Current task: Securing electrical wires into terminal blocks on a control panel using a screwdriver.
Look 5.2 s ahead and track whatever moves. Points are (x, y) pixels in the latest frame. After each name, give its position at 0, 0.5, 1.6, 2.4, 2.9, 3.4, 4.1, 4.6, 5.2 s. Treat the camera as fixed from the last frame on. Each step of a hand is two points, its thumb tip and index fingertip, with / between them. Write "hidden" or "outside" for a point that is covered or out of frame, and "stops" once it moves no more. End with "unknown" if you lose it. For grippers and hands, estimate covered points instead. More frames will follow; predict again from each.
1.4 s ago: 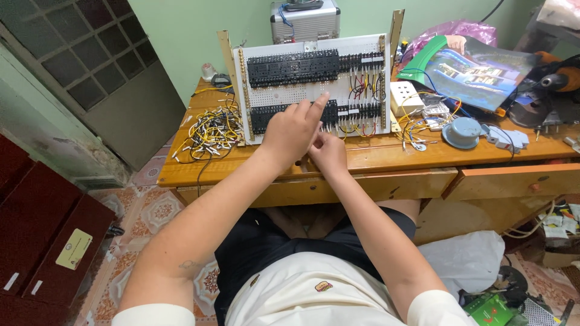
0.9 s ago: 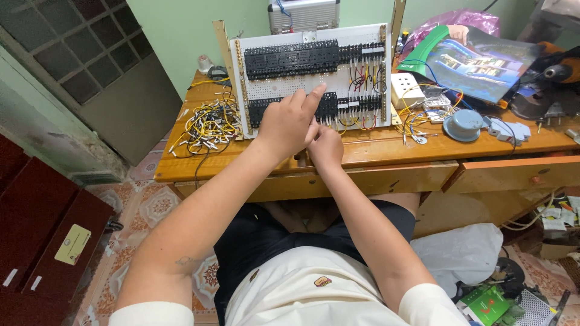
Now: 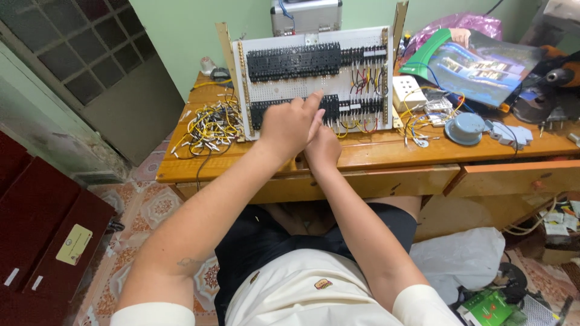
left hand: (323, 115)/(318, 93) (316, 121)/(319, 95) (320, 114)/(323, 98) (313, 122)/(337, 97) (316, 125)/(343, 88) (307, 125)/(342, 100) (315, 112)/(328, 92) (317, 110)/(324, 99) (320, 113)/(338, 106)
right hand: (308, 131)/(308, 137) (305, 131)/(311, 130) (303, 129)/(309, 132) (307, 131)/(308, 130) (304, 131)/(307, 133) (309, 133)/(307, 132) (304, 153)/(309, 144) (303, 156)/(307, 144) (304, 156)/(308, 151)

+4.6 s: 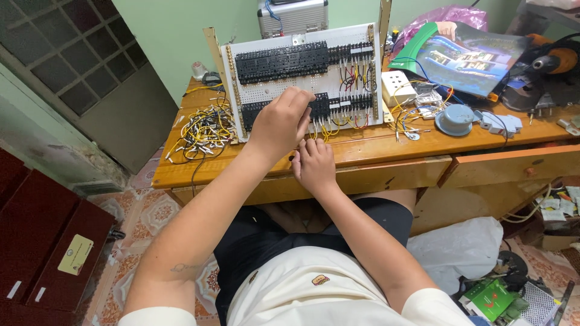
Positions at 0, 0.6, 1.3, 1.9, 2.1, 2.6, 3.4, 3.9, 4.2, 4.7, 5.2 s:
orange and blue screwdriver: hidden hidden hidden hidden (293, 106) (154, 152) (167, 144) (202, 125) (216, 124) (187, 127) (192, 136)
left hand: (306, 109)/(312, 98) (309, 112)/(327, 104) (324, 123)/(321, 104) (321, 123)/(327, 101) (300, 108)/(299, 97) (181, 148)/(168, 143) (194, 141)/(183, 139) (216, 142)/(205, 136) (219, 144)/(212, 139) (204, 138)/(201, 137) (215, 134)/(205, 143)
right hand: (297, 155)/(300, 143) (297, 156)/(301, 150) (296, 159)/(301, 149) (296, 159)/(300, 150) (297, 156)/(301, 144) (257, 175)/(250, 164) (229, 160)/(232, 155) (232, 161)/(237, 157) (230, 161)/(235, 156) stops

